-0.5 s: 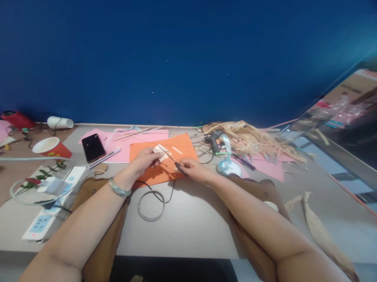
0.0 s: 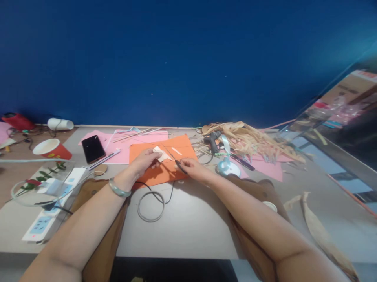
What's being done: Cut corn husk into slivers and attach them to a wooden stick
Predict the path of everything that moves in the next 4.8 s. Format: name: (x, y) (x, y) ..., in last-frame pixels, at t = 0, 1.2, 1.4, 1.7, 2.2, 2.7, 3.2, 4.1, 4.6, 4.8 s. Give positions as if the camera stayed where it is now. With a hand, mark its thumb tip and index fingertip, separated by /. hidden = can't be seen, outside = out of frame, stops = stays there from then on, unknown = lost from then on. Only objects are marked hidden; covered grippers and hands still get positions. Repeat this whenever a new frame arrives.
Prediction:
left hand: (163, 154)/(162, 156) (160, 152)/(157, 144) (159, 151)/(154, 143) (161, 151)/(155, 144) (159, 152)/(156, 143) (159, 150)/(157, 152) (163, 153)/(162, 155) (169, 158)/(166, 159) (158, 149)/(157, 148) (159, 149)/(155, 146)
right hand: (174, 164)/(186, 168) (172, 170)/(184, 171) (171, 171)/(183, 172) (171, 171)/(183, 172) (172, 169)/(184, 172) (173, 168)/(184, 171) (173, 168)/(184, 171) (175, 161)/(185, 166) (173, 170)/(183, 170) (173, 170)/(184, 171)

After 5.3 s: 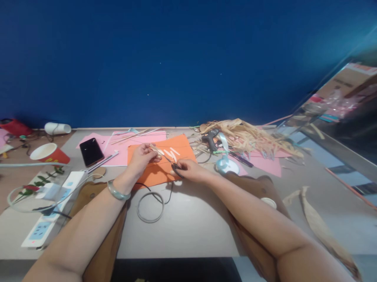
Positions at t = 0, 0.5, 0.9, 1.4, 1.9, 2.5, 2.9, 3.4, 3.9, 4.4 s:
black-handled scissors: (173, 164) (172, 164) (172, 164) (172, 164) (171, 164) (172, 163) (180, 158) stops
small pale corn husk piece: (155, 150) (155, 150) (156, 149) (158, 151) (159, 152) (161, 155) (171, 165) stops
left hand: (160, 151)/(155, 147) (159, 151)/(153, 148) (158, 148)/(153, 151) (160, 151)/(155, 153) (161, 152)/(156, 154) (163, 154)/(159, 157) (173, 162)/(168, 165) (172, 166)/(171, 168) (176, 164)/(171, 167) (175, 165)/(172, 168)
right hand: (171, 170)/(182, 171) (171, 170)/(182, 172) (171, 169)/(182, 171) (171, 169)/(182, 171) (171, 169)/(181, 172) (171, 168)/(182, 170) (172, 167)/(180, 165) (173, 166)/(182, 165) stops

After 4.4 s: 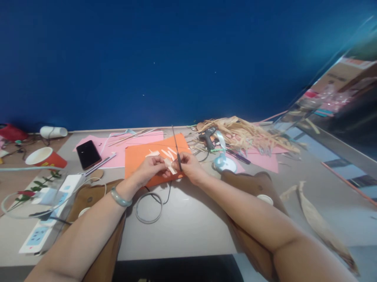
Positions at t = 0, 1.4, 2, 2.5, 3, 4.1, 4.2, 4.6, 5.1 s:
black-handled scissors: (178, 156) (176, 157) (177, 156) (173, 159) (168, 165) stops
small pale corn husk piece: (171, 167) (169, 166) (169, 167) (156, 152) (148, 147) (152, 150) (152, 150) (155, 152) (156, 154)
left hand: (172, 165)/(169, 168) (171, 167)/(167, 166) (167, 167)/(166, 166) (157, 153)/(154, 154) (149, 146)/(145, 148) (154, 150)/(150, 152) (154, 150)/(150, 152) (157, 153)/(154, 153) (158, 154)/(156, 155)
right hand: (171, 164)/(182, 163) (170, 166)/(179, 164) (172, 164)/(181, 164) (168, 167)/(177, 165) (164, 176)/(177, 171) (166, 172)/(178, 171) stops

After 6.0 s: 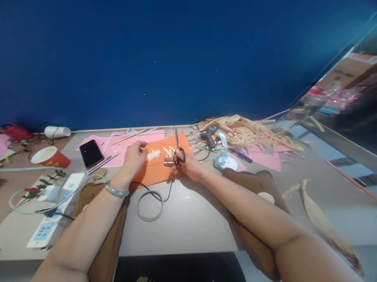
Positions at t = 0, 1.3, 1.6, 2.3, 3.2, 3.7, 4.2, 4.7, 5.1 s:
wide pale corn husk piece: (154, 155) (171, 157) (170, 159) (171, 157) (166, 158) (164, 159) (162, 159) (166, 160) (166, 159)
left hand: (147, 150)/(148, 145) (172, 159)/(170, 163) (176, 168)/(171, 166) (169, 157)/(168, 165) (170, 159)/(167, 149) (171, 163)/(170, 153) (170, 158)/(169, 157) (174, 162)/(173, 163) (173, 160)/(173, 160)
right hand: (176, 149)/(176, 160) (173, 159)/(177, 161) (171, 165)/(177, 165) (177, 159)/(182, 160) (170, 163)/(174, 165) (172, 160)/(174, 163) stops

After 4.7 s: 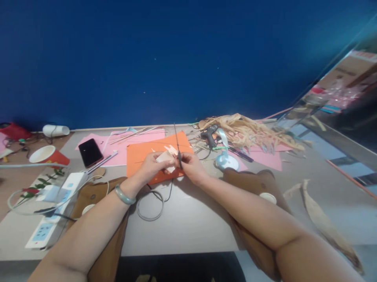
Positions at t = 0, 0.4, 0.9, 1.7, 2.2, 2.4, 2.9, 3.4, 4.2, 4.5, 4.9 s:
black-handled scissors: (179, 154) (180, 153) (179, 154) (169, 164) (169, 163) (169, 163) (169, 163) (169, 162) (169, 162) (171, 161) (169, 163)
wide pale corn husk piece: (167, 160) (167, 158) (165, 159) (145, 144) (149, 147) (150, 147) (150, 148) (153, 150) (155, 151) (155, 150) (147, 145)
left hand: (174, 162)/(173, 162) (174, 160)/(173, 160) (170, 163)/(170, 161) (153, 146)/(151, 145) (157, 149)/(156, 148) (158, 151)/(157, 149) (158, 150)/(156, 149) (160, 153)/(159, 151) (163, 154)/(162, 153) (161, 151)/(158, 153) (155, 146)/(153, 147)
right hand: (172, 161)/(176, 163) (172, 159)/(177, 162) (172, 160)/(176, 163) (165, 175)/(177, 172) (165, 173)/(175, 172) (165, 173)/(176, 172) (166, 171)/(178, 171) (166, 169)/(178, 171) (165, 168)/(179, 171) (166, 166)/(178, 170) (166, 171)/(177, 172)

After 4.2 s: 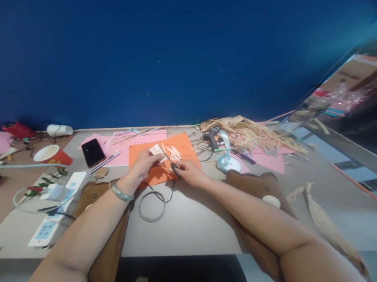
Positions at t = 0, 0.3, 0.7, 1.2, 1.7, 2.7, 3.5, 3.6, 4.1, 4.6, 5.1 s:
wide pale corn husk piece: (158, 152) (157, 151) (150, 145) (154, 148) (154, 148) (159, 152) (151, 146) (152, 146) (154, 148) (154, 148) (158, 150)
left hand: (166, 155)/(164, 154) (163, 152)/(161, 154) (158, 147)/(156, 148) (161, 150)/(159, 150) (161, 150)/(159, 150) (164, 153)/(163, 156) (157, 147)/(154, 147) (157, 147)/(155, 147) (160, 150)/(155, 148) (160, 151)/(152, 144) (163, 155)/(156, 146)

